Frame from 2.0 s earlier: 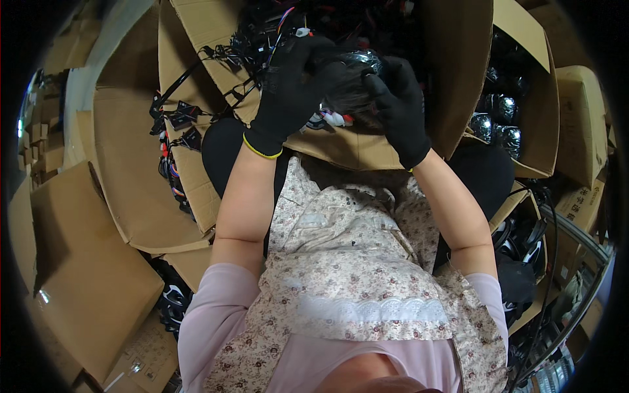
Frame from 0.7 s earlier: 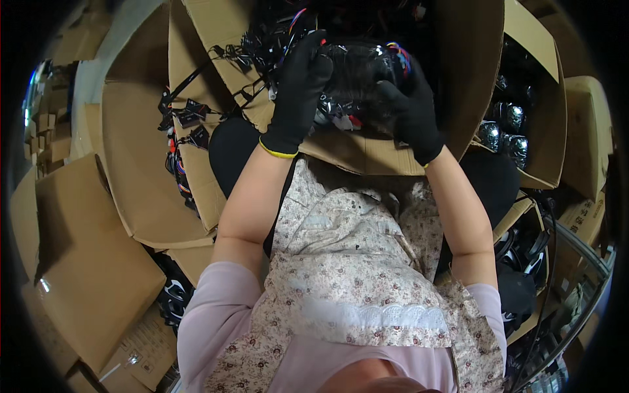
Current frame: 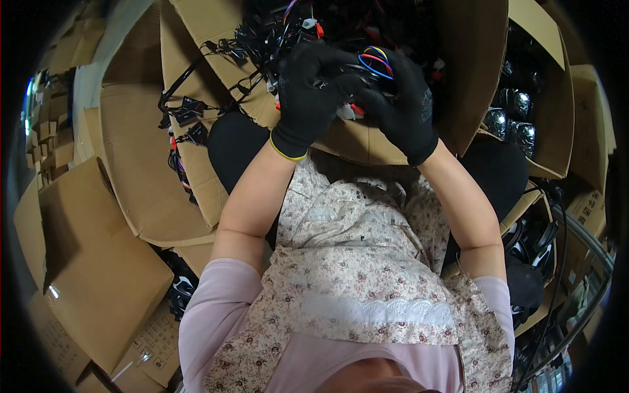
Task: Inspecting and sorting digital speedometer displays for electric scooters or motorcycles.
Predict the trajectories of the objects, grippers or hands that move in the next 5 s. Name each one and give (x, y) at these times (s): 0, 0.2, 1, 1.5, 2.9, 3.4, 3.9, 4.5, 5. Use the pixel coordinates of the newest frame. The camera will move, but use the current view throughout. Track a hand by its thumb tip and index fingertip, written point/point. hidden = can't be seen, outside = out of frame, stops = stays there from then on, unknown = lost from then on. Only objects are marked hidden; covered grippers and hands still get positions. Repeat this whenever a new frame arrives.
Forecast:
black speedometer display with cover and wires: (349, 79) (344, 71) (351, 60) (355, 79) (94, 112) (180, 135) (174, 143) stops
black speedometer display with wires: hidden hidden hidden hidden (271, 79) (289, 86) (300, 56) (292, 47) (283, 41)
film-wrapped tinted display cover: hidden hidden hidden hidden hidden (399, 92) (386, 87) (385, 89) (312, 41)
left hand: (361, 82)/(348, 56) (357, 84)/(329, 25) (344, 84)/(339, 42) (370, 103)/(357, 28) (78, 147)/(80, 119) (188, 130)/(176, 122) (275, 51)/(281, 34) (253, 47)/(272, 29) (246, 55)/(273, 34)
right hand: (358, 89)/(371, 50) (362, 91)/(373, 50) (429, 55)/(436, 35) (373, 101)/(371, 77) (374, 95)/(368, 74) (306, 101)/(300, 86) (390, 95)/(380, 62) (391, 114)/(367, 84) (299, 88)/(309, 24)

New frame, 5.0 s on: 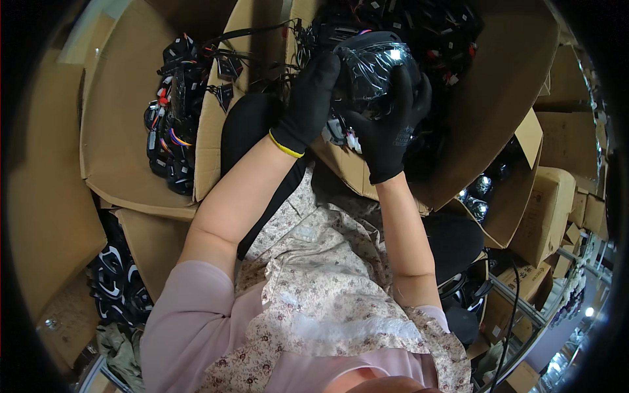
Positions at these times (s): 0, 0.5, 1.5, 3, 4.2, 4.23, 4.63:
black speedometer display with wires: (370, 65) (370, 57) (354, 62) (314, 85) (126, 24) (125, 21) (157, 50)
black speedometer display with wires: hidden hidden hidden hidden (442, 59) (445, 62) (404, 79)
film-wrapped tinted display cover: (371, 75) (374, 63) (347, 65) (313, 88) (125, 24) (124, 21) (155, 49)
left hand: (334, 55)/(354, 51) (361, 75)/(361, 58) (335, 74)/(325, 49) (311, 83)/(313, 63) (79, 53)/(100, 23) (76, 52)/(97, 21) (123, 52)/(141, 39)
right hand: (346, 108)/(401, 68) (354, 100)/(399, 65) (386, 76)/(399, 56) (315, 91)/(332, 67) (467, 46)/(467, 45) (469, 42)/(468, 42) (427, 59)/(418, 56)

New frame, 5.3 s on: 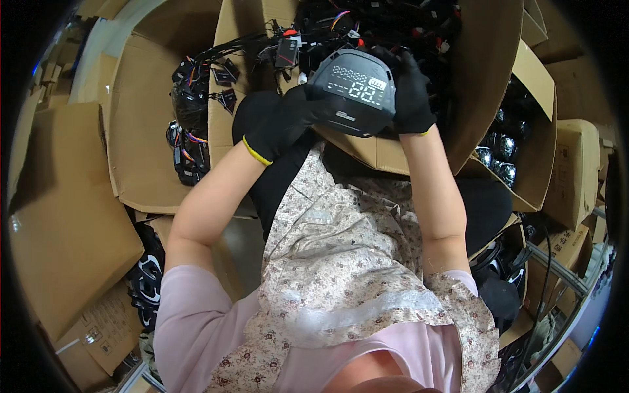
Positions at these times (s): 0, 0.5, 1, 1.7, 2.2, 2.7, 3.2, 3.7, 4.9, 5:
black speedometer display with wires: (354, 92) (290, 130) (299, 91) (301, 93) (301, 91) (320, 84) (327, 85) (328, 82) (337, 81) (351, 93)
film-wrapped tinted display cover: hidden hidden hidden (406, 117) (392, 90) (396, 86) (400, 86) (398, 84) (340, 77) (353, 92)
left hand: (343, 106)/(343, 92) (297, 117)/(297, 95) (286, 103)/(286, 76) (283, 98)/(292, 77) (273, 94)/(285, 75) (287, 78)/(303, 65) (293, 78)/(313, 66) (306, 79)/(322, 65) (322, 103)/(328, 82) (327, 109)/(332, 84)
right hand: (404, 50)/(372, 46) (315, 150)/(344, 83) (345, 120)/(358, 83) (412, 113)/(407, 95) (409, 79)/(426, 65) (396, 99)/(411, 65) (399, 102)/(415, 65) (390, 97)/(407, 63) (345, 106)/(371, 66) (366, 89)/(380, 64)

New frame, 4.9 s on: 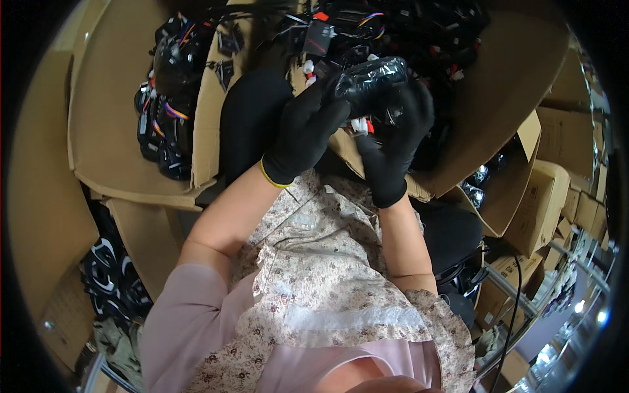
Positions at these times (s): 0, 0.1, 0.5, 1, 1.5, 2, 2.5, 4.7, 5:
black speedometer display with wires: (367, 86) (376, 103) (358, 105) (337, 98) (344, 97) (336, 95) (318, 103) (156, 84) (156, 84)
film-wrapped tinted display cover: (371, 84) (378, 103) (358, 107) (338, 101) (345, 99) (335, 97) (317, 106) (154, 86) (154, 86)
film-wrapped tinted display cover: hidden hidden hidden hidden hidden (431, 118) (431, 118) (429, 94) (447, 95)
left hand: (344, 106)/(353, 82) (349, 114)/(358, 87) (338, 104)/(351, 88) (332, 107)/(330, 79) (357, 109)/(359, 61) (330, 106)/(316, 61) (313, 110)/(300, 79) (399, 11)/outside (338, 12)/outside
right hand: (368, 116)/(410, 84) (396, 105)/(413, 83) (399, 111)/(405, 98) (383, 118)/(422, 93) (367, 108)/(381, 81) (353, 108)/(395, 73) (328, 126)/(368, 86) (406, 105)/(445, 87) (420, 102)/(463, 89)

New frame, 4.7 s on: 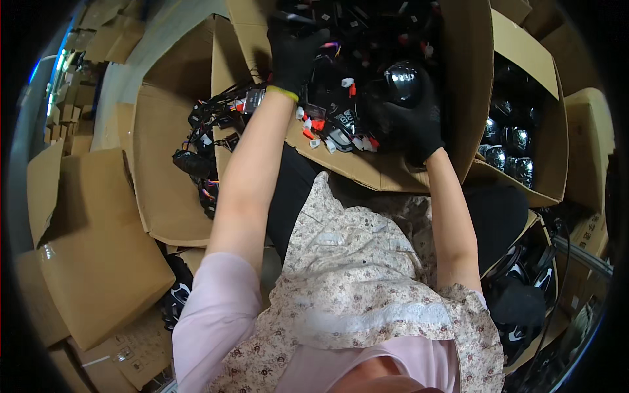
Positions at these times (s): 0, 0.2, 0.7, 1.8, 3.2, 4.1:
black speedometer display with wires: (300, 24) (276, 49) (350, 92) (346, 51) (347, 66) (330, 55)
film-wrapped tinted display cover: (401, 84) (410, 77) (419, 79) (351, 52) (348, 67) (330, 55)
left hand: (326, 33)/(303, 16) (264, 74)/(244, 51) (367, 117)/(368, 81) (333, 70)/(341, 43) (341, 64)/(339, 52) (298, 49)/(310, 44)
right hand: (384, 107)/(415, 69) (388, 98)/(420, 61) (397, 96)/(427, 70) (342, 90)/(354, 36) (364, 56)/(365, 54) (354, 56)/(365, 36)

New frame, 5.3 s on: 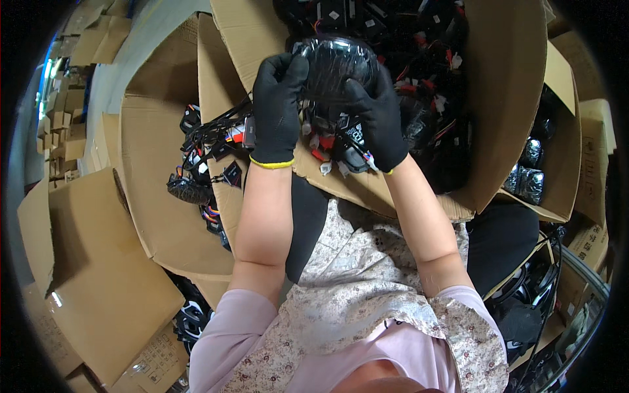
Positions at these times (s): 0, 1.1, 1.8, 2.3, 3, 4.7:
black speedometer display with wires: (334, 69) (310, 116) (304, 126) (316, 128) (337, 150) (325, 157)
film-wrapped tinted display cover: (334, 70) (312, 133) (304, 140) (316, 144) (340, 158) (323, 166)
left hand: (297, 57)/(293, 56) (313, 149)/(311, 129) (310, 153)/(260, 105) (309, 155)/(257, 103) (334, 167)/(325, 122) (318, 177)/(309, 143)
right hand: (343, 85)/(354, 61) (332, 146)/(336, 106) (330, 150)/(334, 109) (333, 152)/(342, 115) (341, 167)/(353, 140) (327, 176)/(343, 140)

